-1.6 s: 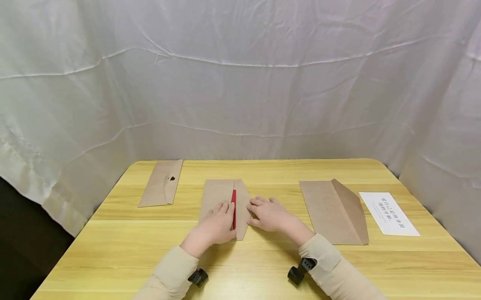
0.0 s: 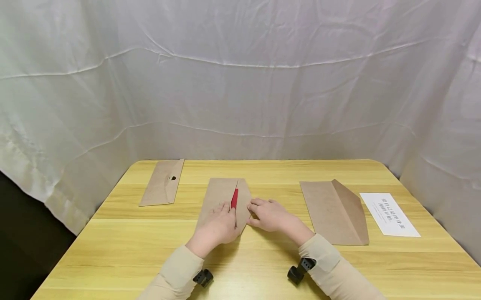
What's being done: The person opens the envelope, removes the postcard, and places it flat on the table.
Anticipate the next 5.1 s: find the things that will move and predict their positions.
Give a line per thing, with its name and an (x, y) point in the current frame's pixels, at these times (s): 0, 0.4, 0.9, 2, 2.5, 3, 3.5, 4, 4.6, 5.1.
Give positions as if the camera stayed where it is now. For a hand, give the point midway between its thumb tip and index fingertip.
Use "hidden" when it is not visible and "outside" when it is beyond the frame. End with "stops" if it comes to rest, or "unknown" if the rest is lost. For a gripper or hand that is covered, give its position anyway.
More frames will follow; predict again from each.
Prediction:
right hand: (249, 214) (249, 213) (249, 213) (239, 214) (238, 219) (238, 220) (237, 221) (237, 220) (247, 218) (253, 217)

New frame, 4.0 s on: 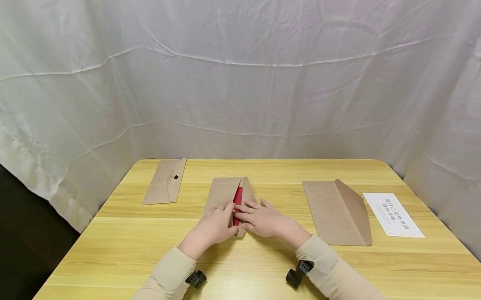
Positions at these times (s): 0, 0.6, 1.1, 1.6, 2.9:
right hand: (239, 219) (249, 217) (255, 217) (254, 214) (254, 188)

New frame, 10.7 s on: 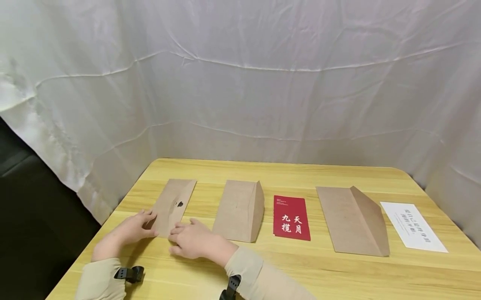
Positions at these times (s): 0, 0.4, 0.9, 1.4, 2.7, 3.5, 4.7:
left hand: (160, 223) (159, 224) (159, 224) (159, 224) (160, 224) (170, 217) (179, 218)
right hand: (169, 245) (165, 236) (165, 232) (167, 230) (189, 216) (192, 212) unknown

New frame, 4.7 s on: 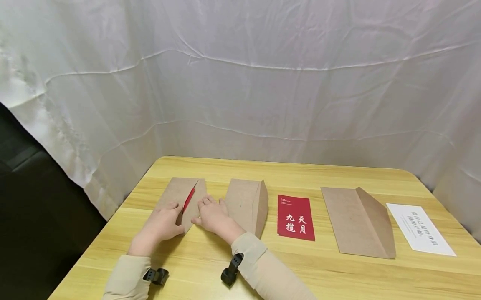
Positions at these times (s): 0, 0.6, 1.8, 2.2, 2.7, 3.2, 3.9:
left hand: (184, 216) (185, 218) (180, 205) stops

